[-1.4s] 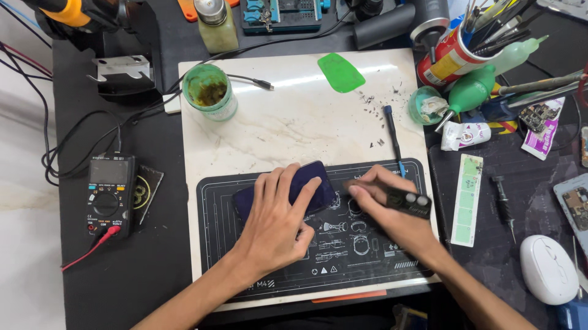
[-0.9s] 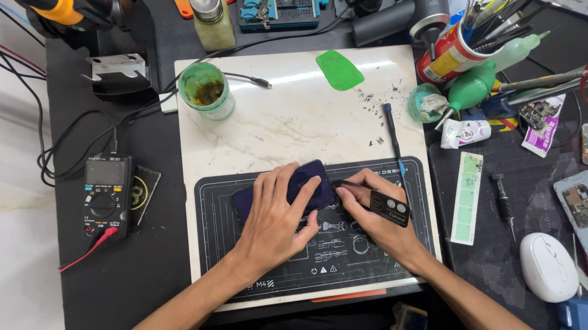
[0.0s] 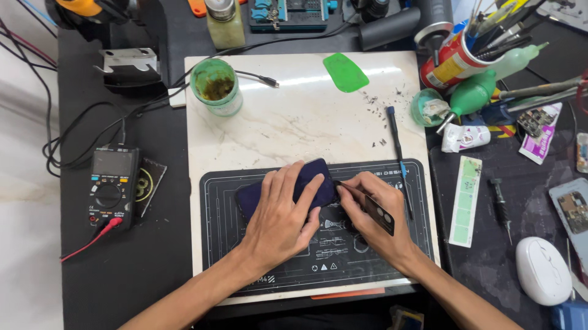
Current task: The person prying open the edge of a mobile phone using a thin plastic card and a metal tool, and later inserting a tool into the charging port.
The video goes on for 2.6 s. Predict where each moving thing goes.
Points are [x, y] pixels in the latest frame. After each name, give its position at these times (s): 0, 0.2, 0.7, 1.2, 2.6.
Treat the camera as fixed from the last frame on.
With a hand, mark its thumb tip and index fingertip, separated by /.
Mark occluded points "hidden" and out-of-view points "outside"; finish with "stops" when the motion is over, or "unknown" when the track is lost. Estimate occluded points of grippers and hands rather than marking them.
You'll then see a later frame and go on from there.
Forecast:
dark blue mobile phone: [286, 190] [286, 191] [286, 191] [286, 190] [303, 224]
flat black metal pry tool: [369, 206] [371, 211] [371, 206] [375, 198] [430, 285]
left hand: [316, 211]/[318, 176] [318, 211]/[318, 174] [317, 211]/[317, 176] [317, 211]/[318, 176] [331, 237]/[316, 241]
right hand: [342, 195]/[344, 193] [342, 194]/[345, 194] [343, 193]/[344, 192] [345, 192]/[346, 194] [374, 259]/[371, 240]

